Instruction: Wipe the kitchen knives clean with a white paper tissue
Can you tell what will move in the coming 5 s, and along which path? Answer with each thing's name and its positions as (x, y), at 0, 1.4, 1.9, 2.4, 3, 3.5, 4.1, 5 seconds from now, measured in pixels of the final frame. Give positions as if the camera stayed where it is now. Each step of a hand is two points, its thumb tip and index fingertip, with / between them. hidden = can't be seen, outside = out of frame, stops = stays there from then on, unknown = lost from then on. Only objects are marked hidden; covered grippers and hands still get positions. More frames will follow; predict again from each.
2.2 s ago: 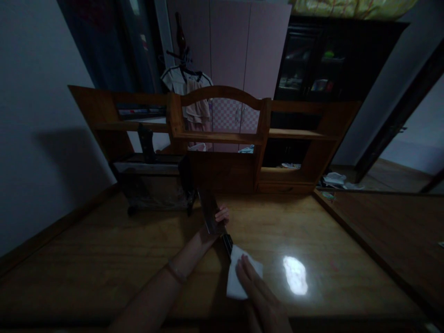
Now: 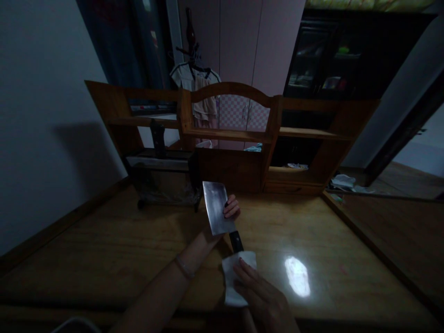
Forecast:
steel cleaver with black handle: (225, 223) (219, 206) (220, 213) (222, 220) (222, 222) (226, 223) (224, 218) (227, 223)
white paper tissue: (237, 276) (220, 228) (226, 224) (223, 248) (232, 236) (236, 270) (230, 243) (237, 288)
right hand: (253, 303)/(232, 287) (226, 250)/(218, 225) (232, 245)/(224, 220) (234, 269)/(224, 247) (240, 259)/(239, 233) (255, 300)/(240, 268) (243, 267)/(235, 237) (251, 310)/(235, 289)

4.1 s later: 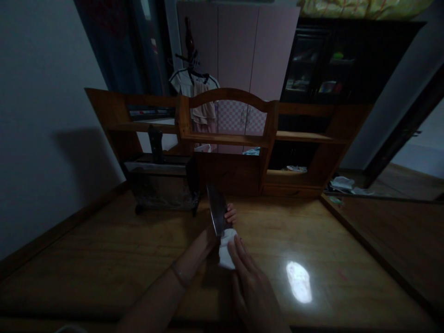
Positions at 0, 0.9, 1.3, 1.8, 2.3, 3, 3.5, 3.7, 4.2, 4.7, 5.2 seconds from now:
steel cleaver with black handle: (221, 223) (225, 228) (228, 228) (232, 228) (248, 224) stops
white paper tissue: (228, 249) (235, 295) (235, 295) (250, 295) (290, 261) (245, 256) (263, 289) (282, 280) (269, 245) (252, 262) (267, 291)
left hand: (229, 200)/(236, 198) (232, 202)/(229, 209) unknown
right hand: (241, 274)/(232, 242) (249, 318)/(233, 297) (255, 320)/(233, 297) (272, 321)/(254, 294) (302, 293)/(295, 261) (256, 285)/(244, 254) (281, 316)/(267, 286) (296, 314)/(284, 279) (277, 274)/(273, 245) (266, 292)/(255, 259) (290, 317)/(271, 293)

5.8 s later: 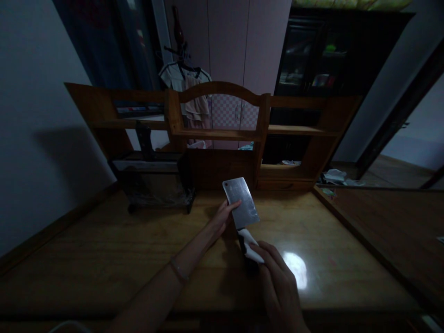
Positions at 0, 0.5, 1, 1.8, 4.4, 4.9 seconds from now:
steel cleaver with black handle: (243, 217) (244, 217) (243, 217) (230, 221) (302, 240) (121, 48)
white paper tissue: (250, 247) (253, 248) (257, 247) (232, 258) outside (320, 249)
left hand: (241, 202)/(241, 198) (241, 202)/(241, 197) (240, 201)/(241, 197) (221, 191)/(228, 205) (286, 249)/(295, 230) (145, 49)/(106, 16)
right hand: (267, 265)/(253, 245) (273, 270)/(255, 249) (274, 266)/(258, 247) (249, 288)/(232, 257) (311, 257)/(271, 249) (300, 224)/(286, 233)

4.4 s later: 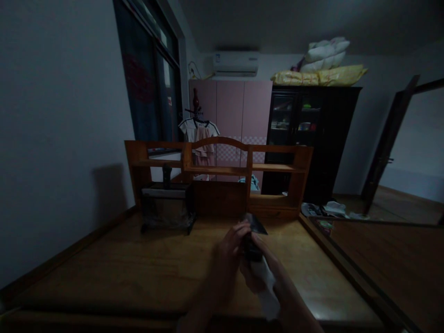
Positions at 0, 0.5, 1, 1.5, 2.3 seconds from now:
steel cleaver with black handle: (253, 235) (179, 153) (178, 132) (170, 153) (176, 165)
white paper tissue: (265, 284) (273, 249) (256, 240) stops
left hand: (246, 244)/(252, 232) (186, 154)/(176, 145) (172, 117)/(166, 113) (168, 139)/(159, 137) (176, 152)/(167, 148)
right hand: (249, 238)/(234, 239) (259, 231)/(254, 240) (253, 234)/(252, 235) stops

